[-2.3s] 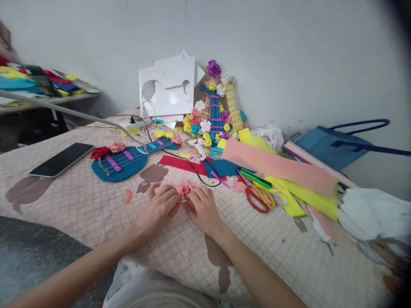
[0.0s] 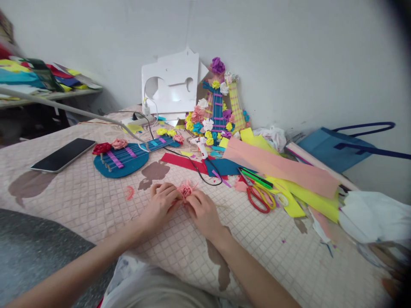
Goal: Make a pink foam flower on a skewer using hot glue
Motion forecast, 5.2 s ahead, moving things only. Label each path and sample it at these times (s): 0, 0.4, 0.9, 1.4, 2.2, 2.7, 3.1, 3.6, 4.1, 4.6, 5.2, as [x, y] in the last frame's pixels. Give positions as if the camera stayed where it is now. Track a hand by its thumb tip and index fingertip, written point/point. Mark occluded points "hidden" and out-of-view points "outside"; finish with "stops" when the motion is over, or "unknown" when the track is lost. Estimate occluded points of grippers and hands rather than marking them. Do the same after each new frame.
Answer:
pink foam flower: [187, 190] [187, 190] [187, 191] [187, 192] [188, 192] [187, 193] [188, 193] [187, 195] [186, 195] [187, 196] [186, 199]
right hand: [188, 204]/[185, 203] [188, 204]/[185, 204] [190, 205]/[186, 205] [190, 206]/[187, 207] [191, 206]/[186, 205] [191, 205]/[185, 205] [189, 207]/[187, 209] [184, 216]/[185, 218] [188, 208]/[187, 210] [188, 211]/[188, 214] [186, 213]/[187, 214]

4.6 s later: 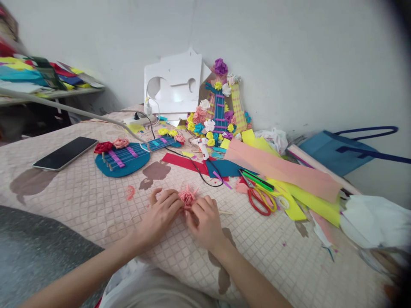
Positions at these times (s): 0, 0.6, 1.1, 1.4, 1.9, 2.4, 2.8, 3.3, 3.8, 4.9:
pink foam flower: [187, 197] [187, 200] [187, 203] [187, 202] [187, 203] [187, 204] [185, 206] [185, 208] stops
wooden skewer: [208, 210] [207, 211] [207, 220] [208, 220] [208, 218] [209, 214] [206, 218] [206, 224] stops
left hand: [182, 207]/[185, 209] [181, 207]/[183, 210] [181, 213]/[186, 215] [182, 214]/[186, 216] [182, 212]/[186, 214] [179, 211]/[181, 214] [179, 212]/[182, 215] [181, 217]/[183, 219] [180, 216]/[183, 217] [181, 217]/[182, 220]
right hand: [189, 212]/[189, 215] [187, 214]/[187, 215] [188, 217]/[188, 216] [188, 217]/[188, 218] [188, 214]/[189, 216] [184, 222]/[185, 225] [189, 217]/[188, 217] [186, 220]/[184, 223] [187, 220]/[186, 221] [190, 224]/[190, 222]

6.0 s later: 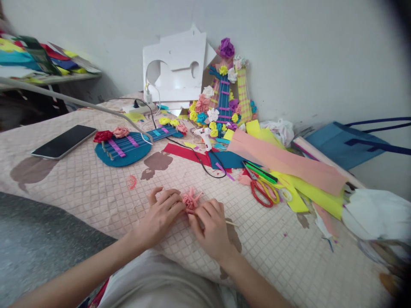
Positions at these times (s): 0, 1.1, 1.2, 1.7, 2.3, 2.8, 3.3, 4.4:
pink foam flower: [191, 200] [189, 205] [189, 205] [190, 205] [190, 206] [189, 207] [183, 189] [181, 187]
wooden skewer: [209, 218] [210, 224] [210, 224] [211, 224] [209, 222] [262, 234] [238, 173] [226, 176]
white hot glue gun: [204, 135] [204, 135] [204, 135] [204, 135] [204, 135] [204, 135] [204, 135] [219, 172]
left hand: [186, 209]/[186, 211] [185, 214]/[186, 214] [185, 213]/[187, 214] [183, 210]/[185, 217] [183, 211]/[186, 215] [184, 210]/[185, 214] [174, 192]/[179, 195] [171, 192]/[177, 196]
right hand: [191, 216]/[193, 220] [190, 217]/[190, 219] [189, 217]/[189, 218] [190, 217]/[190, 218] [214, 222]/[212, 219] [258, 234]/[254, 232] [243, 178]/[244, 178] [220, 187]/[222, 188]

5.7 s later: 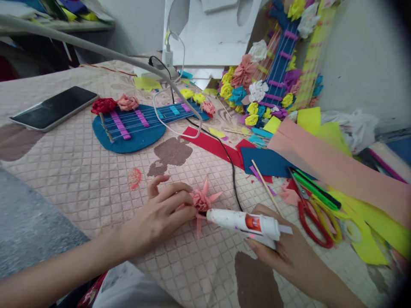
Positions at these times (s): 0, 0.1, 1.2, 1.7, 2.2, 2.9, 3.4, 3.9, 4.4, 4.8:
pink foam flower: [202, 202] [202, 202] [202, 203] [201, 203] [201, 195] [187, 166] [195, 165] [216, 171] [225, 168] [242, 175]
white hot glue gun: [249, 226] [250, 226] [270, 224] [270, 223] [284, 207] [238, 119] [244, 119] stops
left hand: [191, 210]/[200, 214] [191, 210]/[199, 213] [198, 205]/[202, 198] [197, 206]/[204, 185] [196, 199]/[200, 174] [186, 167]/[187, 144] [195, 171]/[196, 150] [217, 176]/[217, 154] [223, 172]/[225, 152] [241, 178]/[242, 158]
right hand: [246, 235]/[255, 243] [247, 235]/[255, 242] [262, 238]/[266, 237] [265, 242]/[262, 235] [279, 224]/[272, 216] [238, 122]/[239, 122] [249, 133]/[252, 124] [233, 183]/[224, 184] [293, 188]/[281, 193] [275, 187]/[268, 188]

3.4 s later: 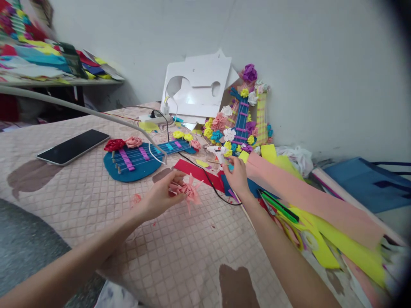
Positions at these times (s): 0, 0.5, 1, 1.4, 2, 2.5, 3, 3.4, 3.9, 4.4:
pink foam flower: [187, 190] [201, 193] [207, 191] [220, 196] [220, 206] [213, 200] [202, 183] [209, 203] stops
left hand: [187, 195]/[187, 178] [202, 198]/[202, 181] [207, 194]/[208, 179] [220, 198]/[220, 184] [218, 210]/[229, 193] [211, 202]/[215, 186] [203, 185]/[199, 171] [209, 204]/[207, 188] [208, 204]/[205, 186] [202, 203]/[205, 186]
right hand: [225, 165]/[227, 159] [213, 202]/[207, 203] [253, 204]/[248, 209] [243, 204]/[239, 205] [232, 202]/[229, 203] [256, 196]/[253, 200] [298, 200]/[291, 209] [267, 201]/[270, 195] [238, 212]/[231, 209] [219, 222]/[209, 212]

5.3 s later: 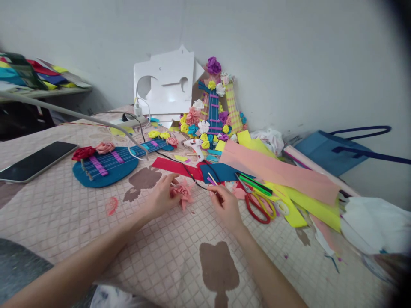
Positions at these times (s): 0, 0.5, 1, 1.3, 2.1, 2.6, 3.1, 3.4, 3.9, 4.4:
wooden skewer: [218, 187] [218, 187] [218, 187] [218, 187] [218, 187] [223, 194] [248, 190] [225, 188] [215, 196] [212, 201]
left hand: [180, 194]/[181, 177] [180, 193]/[180, 177] [181, 193]/[180, 178] [177, 186]/[175, 174] [173, 201]/[171, 195] [182, 173]/[180, 174] [174, 174]/[171, 176] [177, 179]/[173, 181] [176, 189]/[175, 184] [176, 199]/[178, 183]
right hand: [212, 194]/[206, 191] [189, 206]/[190, 202] [184, 208]/[182, 199] [195, 201]/[192, 197] [196, 203]/[194, 205] [224, 195]/[225, 197] [254, 196]/[251, 197] [225, 191]/[223, 194] [215, 196]/[212, 198] [203, 161]/[207, 155]

